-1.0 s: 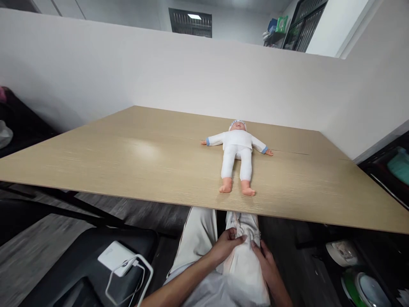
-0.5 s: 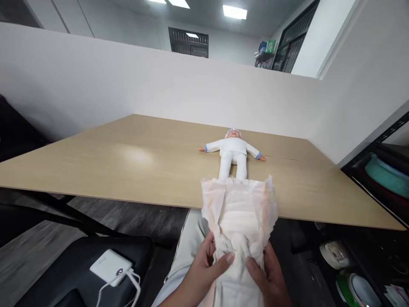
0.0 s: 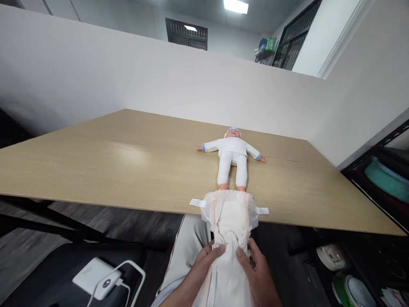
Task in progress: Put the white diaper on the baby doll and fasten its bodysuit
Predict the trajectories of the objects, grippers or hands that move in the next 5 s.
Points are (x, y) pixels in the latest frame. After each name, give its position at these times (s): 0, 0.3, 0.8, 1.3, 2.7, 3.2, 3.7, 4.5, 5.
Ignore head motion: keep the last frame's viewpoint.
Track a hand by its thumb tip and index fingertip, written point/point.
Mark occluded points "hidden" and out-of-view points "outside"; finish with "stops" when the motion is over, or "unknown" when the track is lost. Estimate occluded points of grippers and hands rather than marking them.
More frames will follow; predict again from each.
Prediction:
baby doll in white bodysuit: (233, 153) (233, 153) (233, 153) (233, 153) (230, 135) (230, 134) (231, 142) (231, 154) (231, 154)
white diaper: (230, 243) (230, 247) (230, 235) (228, 232) (231, 187) (230, 183) (230, 178) stops
left hand: (226, 245)/(231, 241) (228, 247)/(232, 239) (204, 223)/(204, 220) (222, 185)/(244, 179) (241, 143)/(245, 138) (240, 143)/(245, 138) (239, 156)/(246, 150) (210, 185)/(224, 177) (217, 183)/(224, 178)
right hand: (237, 250)/(235, 246) (246, 240)/(253, 234) (222, 221)/(222, 201) (223, 224)/(221, 205) (225, 163)/(226, 160) unknown

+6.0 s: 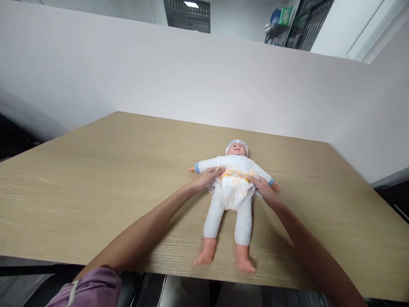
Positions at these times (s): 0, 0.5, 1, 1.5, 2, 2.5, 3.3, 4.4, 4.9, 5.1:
white diaper: (235, 189) (236, 194) (234, 195) (232, 195) (233, 194) (232, 192) (232, 197) (234, 193) (235, 188) (236, 188)
left hand: (228, 168)/(227, 178) (240, 171)/(240, 168) (254, 194)/(252, 178) (249, 191)/(249, 180) (238, 178)/(243, 166) (209, 185)/(204, 185) (226, 172)/(222, 182) (215, 215)/(219, 219) (230, 205)/(223, 207) (229, 205)/(226, 205)
right hand: (246, 175)/(243, 178) (260, 196)/(266, 197) (262, 195)/(270, 205) (241, 178)/(247, 184) (249, 198)/(242, 182) (244, 189)/(240, 184) (218, 181)/(225, 182) (240, 217)/(241, 221) (237, 209)/(236, 210) (238, 211)/(236, 207)

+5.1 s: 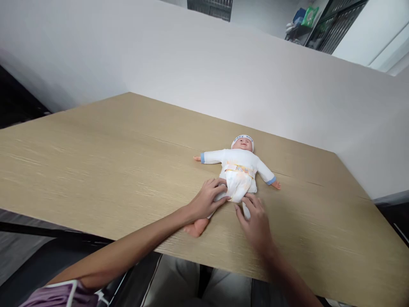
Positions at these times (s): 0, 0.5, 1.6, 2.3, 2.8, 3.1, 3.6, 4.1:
baby doll in white bodysuit: (239, 173) (239, 173) (239, 173) (239, 173) (239, 173) (245, 185) outside outside
white diaper: (238, 183) (239, 184) (238, 187) (238, 185) (237, 185) (247, 197) outside outside
left hand: (231, 198)/(228, 198) (230, 197)/(227, 199) (230, 195)/(225, 194) (228, 189)/(226, 189) (219, 164)/(217, 153) (220, 173)/(215, 167) outside outside
right hand: (239, 205)/(237, 201) (236, 209)/(237, 202) (241, 199)/(243, 201) (249, 200)/(248, 201) (261, 176)/(268, 168) (264, 175)/(263, 171) (265, 306)/(248, 285) (233, 305)/(228, 280)

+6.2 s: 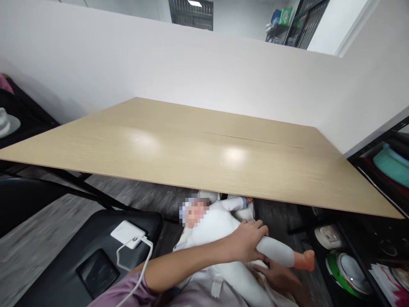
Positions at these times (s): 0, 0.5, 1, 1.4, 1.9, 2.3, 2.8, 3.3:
baby doll in white bodysuit: (224, 237) (225, 247) (221, 245) (219, 245) (218, 245) (223, 261) (236, 205) (227, 178)
white diaper: hidden hidden (242, 219) (244, 219) (246, 203) hidden hidden hidden
left hand: (269, 264)/(267, 239) (259, 278)/(260, 253) (255, 278)/(258, 255) (256, 279)/(259, 256) (227, 283)/(236, 269) (189, 254)/(187, 234) (209, 192)/(208, 179) (208, 161)/(203, 155)

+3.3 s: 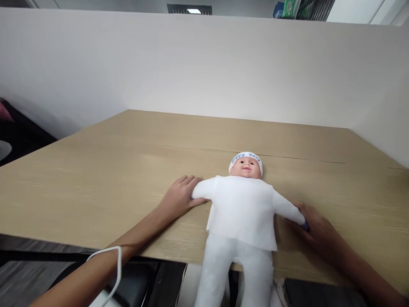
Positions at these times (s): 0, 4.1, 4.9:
baby doll in white bodysuit: (242, 230) (248, 159) (248, 159)

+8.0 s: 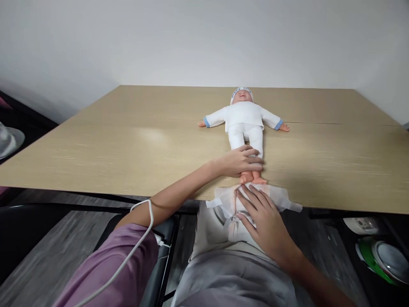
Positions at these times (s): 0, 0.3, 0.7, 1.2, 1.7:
baby doll in white bodysuit: (245, 125) (242, 123) (238, 111) (235, 103) (240, 104)
white diaper: (248, 219) (249, 211) (243, 189) (242, 173) (242, 159)
left hand: (251, 172)/(261, 172) (258, 151)/(270, 147) (259, 110)/(266, 93) (257, 105)/(261, 92) (258, 105)/(260, 91)
right hand: (239, 214)/(235, 193) (242, 205)/(236, 183) (231, 162)/(229, 148) unknown

